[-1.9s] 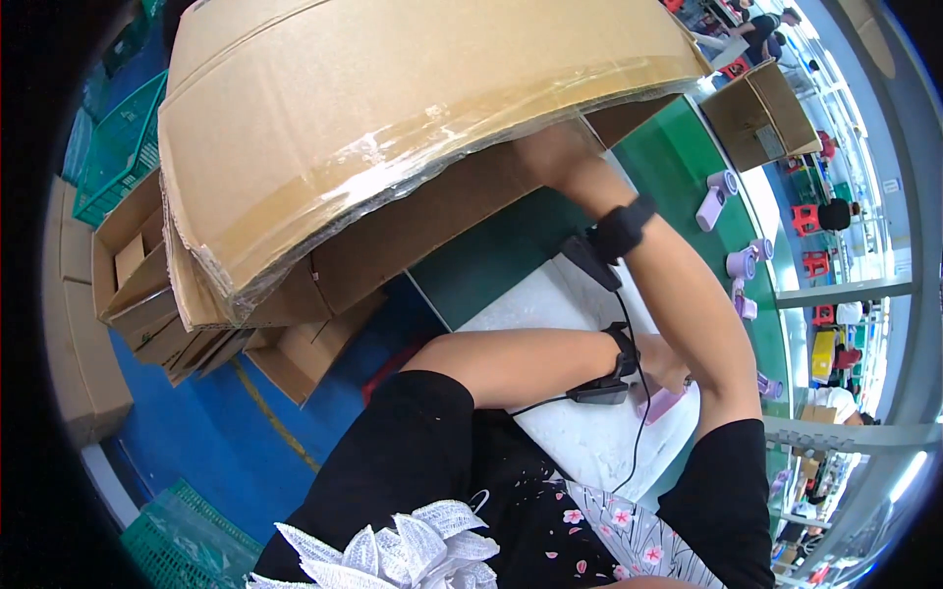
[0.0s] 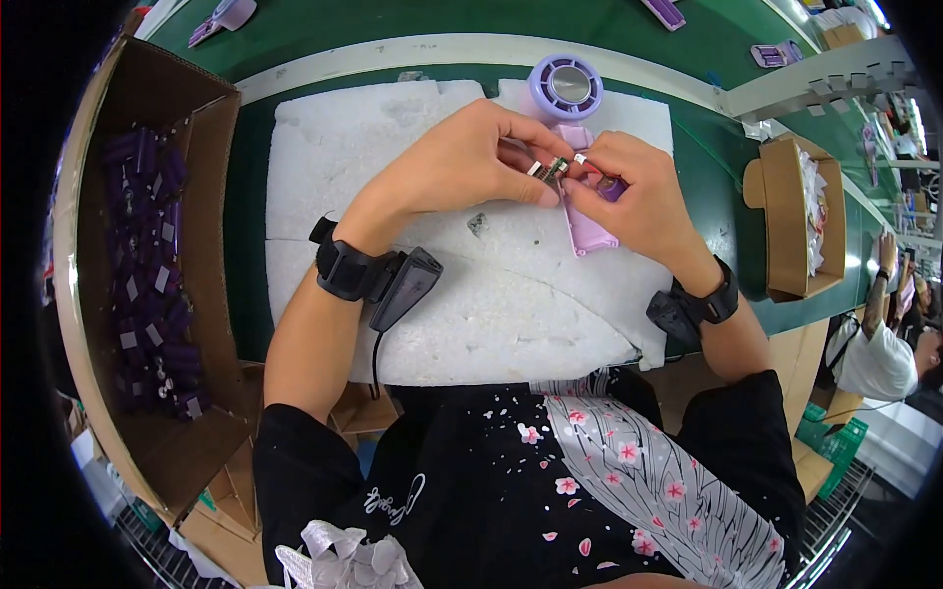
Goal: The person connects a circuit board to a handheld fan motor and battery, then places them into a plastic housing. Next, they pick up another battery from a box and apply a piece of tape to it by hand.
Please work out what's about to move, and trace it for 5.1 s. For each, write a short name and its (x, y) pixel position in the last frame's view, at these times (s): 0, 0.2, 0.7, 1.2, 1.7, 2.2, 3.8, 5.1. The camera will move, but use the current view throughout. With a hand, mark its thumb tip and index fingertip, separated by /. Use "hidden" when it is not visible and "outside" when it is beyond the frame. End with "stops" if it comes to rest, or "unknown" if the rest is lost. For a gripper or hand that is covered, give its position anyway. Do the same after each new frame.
small green circuit board: (548, 172) (549, 173) (567, 144) (568, 147) (579, 146) (578, 145) (563, 143) (570, 139)
purple battery pack with wire: (609, 188) (604, 188) (610, 186) (623, 186) (628, 166) hidden (634, 186) hidden
left hand: (551, 197)/(564, 166) (539, 196)/(563, 170) (542, 165)/(575, 170) (555, 171)/(563, 158) (579, 180)/(570, 166) (571, 172)/(574, 166) (561, 170)/(565, 135) (563, 165)/(578, 130)

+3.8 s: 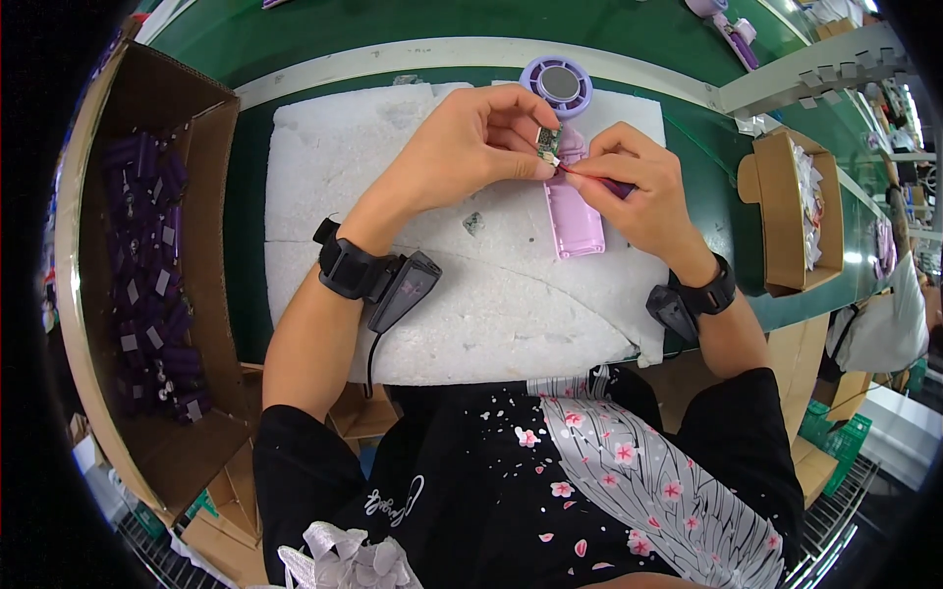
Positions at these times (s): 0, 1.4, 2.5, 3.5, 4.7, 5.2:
small green circuit board: (548, 144) (555, 140) (560, 138) (570, 147) (579, 147) (571, 154)
purple battery pack with wire: (620, 186) hidden (629, 173) (624, 176) (618, 166) (628, 168)
left hand: (546, 171)/(550, 137) (548, 166)/(563, 131) (548, 163)/(565, 125) (555, 167)/(572, 128) (547, 161)/(560, 137) (542, 167)/(561, 141)

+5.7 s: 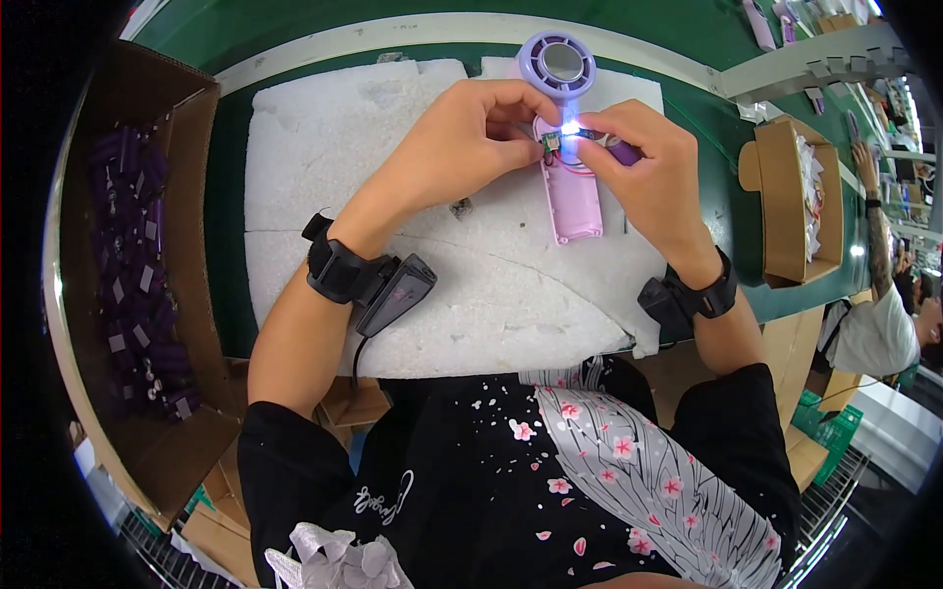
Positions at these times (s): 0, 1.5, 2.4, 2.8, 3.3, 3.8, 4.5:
small green circuit board: (563, 138) (557, 144) (559, 133) (527, 123) (511, 121) (506, 115) (512, 108)
purple battery pack with wire: (625, 153) (626, 173) (606, 168) (593, 147) (565, 139) (566, 134) (568, 130)
left hand: (536, 149)/(554, 128) (533, 147)/(560, 131) (540, 137)/(557, 121) (505, 137)/(540, 105) (490, 140)/(517, 108) (490, 133)/(514, 104) (493, 129)/(517, 97)
right hand: (585, 145)/(585, 121) (581, 154)/(596, 133) (578, 191)/(574, 127) (597, 166)/(604, 129) (584, 164)/(595, 168) (586, 152)/(599, 154) (594, 169)/(592, 162)

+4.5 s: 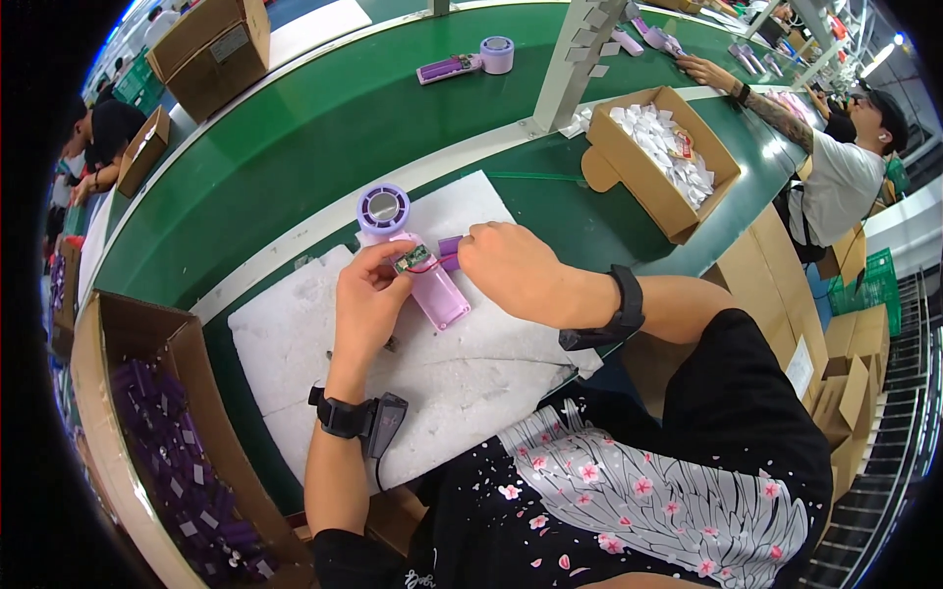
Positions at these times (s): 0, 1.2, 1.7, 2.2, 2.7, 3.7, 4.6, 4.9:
pink and lavender handheld fan housing: (413, 258) (413, 258) (413, 258) (413, 258) (414, 250) (425, 241) (387, 100) (387, 100)
small green circuit board: (411, 258) (431, 250) (419, 248) (419, 252) (425, 252) (418, 253) hidden hidden
purple battery pack with wire: (454, 252) (499, 236) (504, 268) (501, 266) (470, 286) (462, 278) (390, 121) (390, 121)
left hand: (406, 279)/(410, 248) (432, 273)/(434, 247) (421, 265)/(421, 238) (422, 266)/(419, 240) (417, 262)/(421, 240) (435, 278)/(425, 238) (266, 247)/(249, 234) (201, 361)/(179, 353)
right hand: (487, 268)/(484, 264) (502, 248)/(484, 213) (503, 296)/(442, 247) (516, 300)/(452, 250) (486, 316)/(440, 259) (467, 307)/(433, 253) (431, 231)/(414, 211) (414, 252)/(407, 243)

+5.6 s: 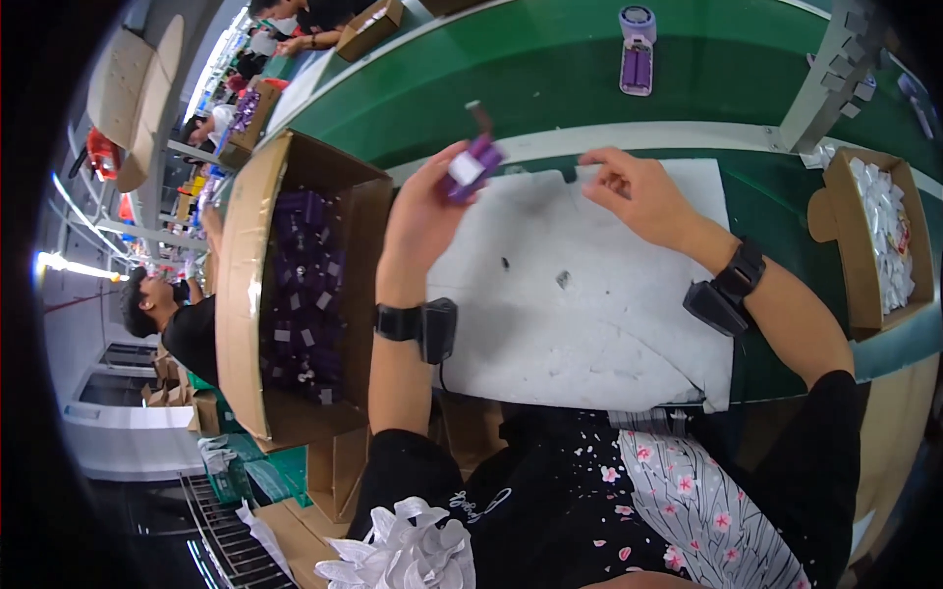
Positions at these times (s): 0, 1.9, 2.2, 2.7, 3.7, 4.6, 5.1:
purple battery pack with wire: (471, 168) (594, 164) stops
left hand: (437, 161)/(461, 144) (599, 179)/(596, 149) (600, 183)/(595, 155) (602, 186)/(596, 160) (601, 179)/(596, 155) (600, 175)/(599, 154) (605, 182)/(598, 155)
right hand: (592, 189)/(589, 174) (607, 172)/(617, 195) (613, 176)/(610, 191) (619, 178)/(607, 188) (616, 170)/(611, 189) stops

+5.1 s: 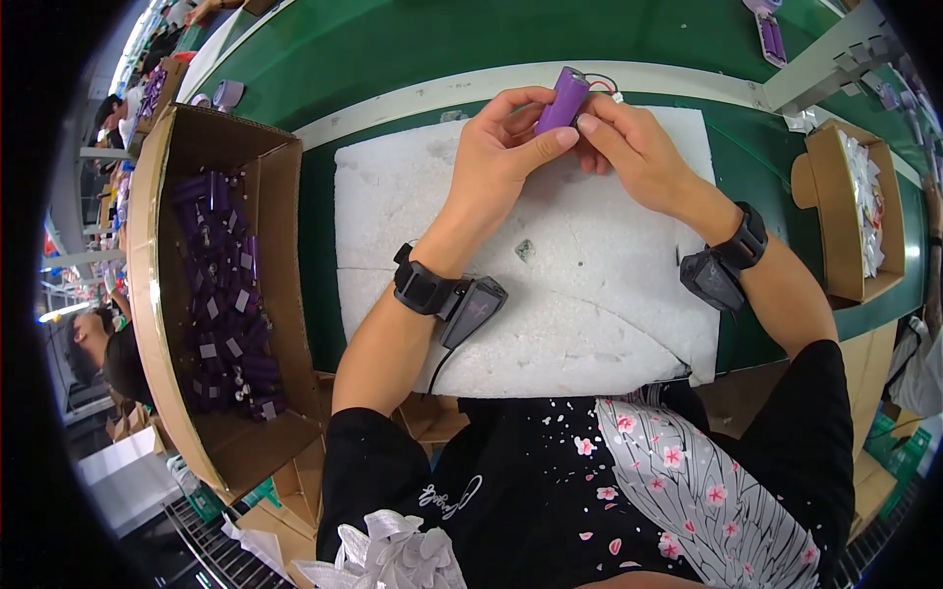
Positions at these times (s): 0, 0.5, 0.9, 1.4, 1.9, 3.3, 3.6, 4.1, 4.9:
purple battery pack with wire: (561, 103) (566, 105) (565, 102) (561, 106) (570, 106) (527, 104) (496, 102) (563, 112) (564, 110)
small white tape backing paper: hidden hidden hidden hidden (581, 126) (566, 131) (628, 10) (683, 6) (683, 6)
left hand: (570, 131)/(558, 95) (571, 132)/(560, 100) (568, 120)/(560, 96) (574, 135)/(557, 98) (574, 132)/(560, 99) (513, 101)/(525, 81) (473, 99)/(497, 81) (538, 116)/(550, 87) (537, 122)/(549, 88)
right hand: (587, 116)/(570, 133) (590, 121)/(570, 135) (585, 118)/(569, 135) (586, 123)/(577, 139) (589, 129)/(590, 145) (592, 143)/(598, 155) (611, 90)/(597, 79) (595, 102)/(591, 77) (606, 102)/(609, 98)

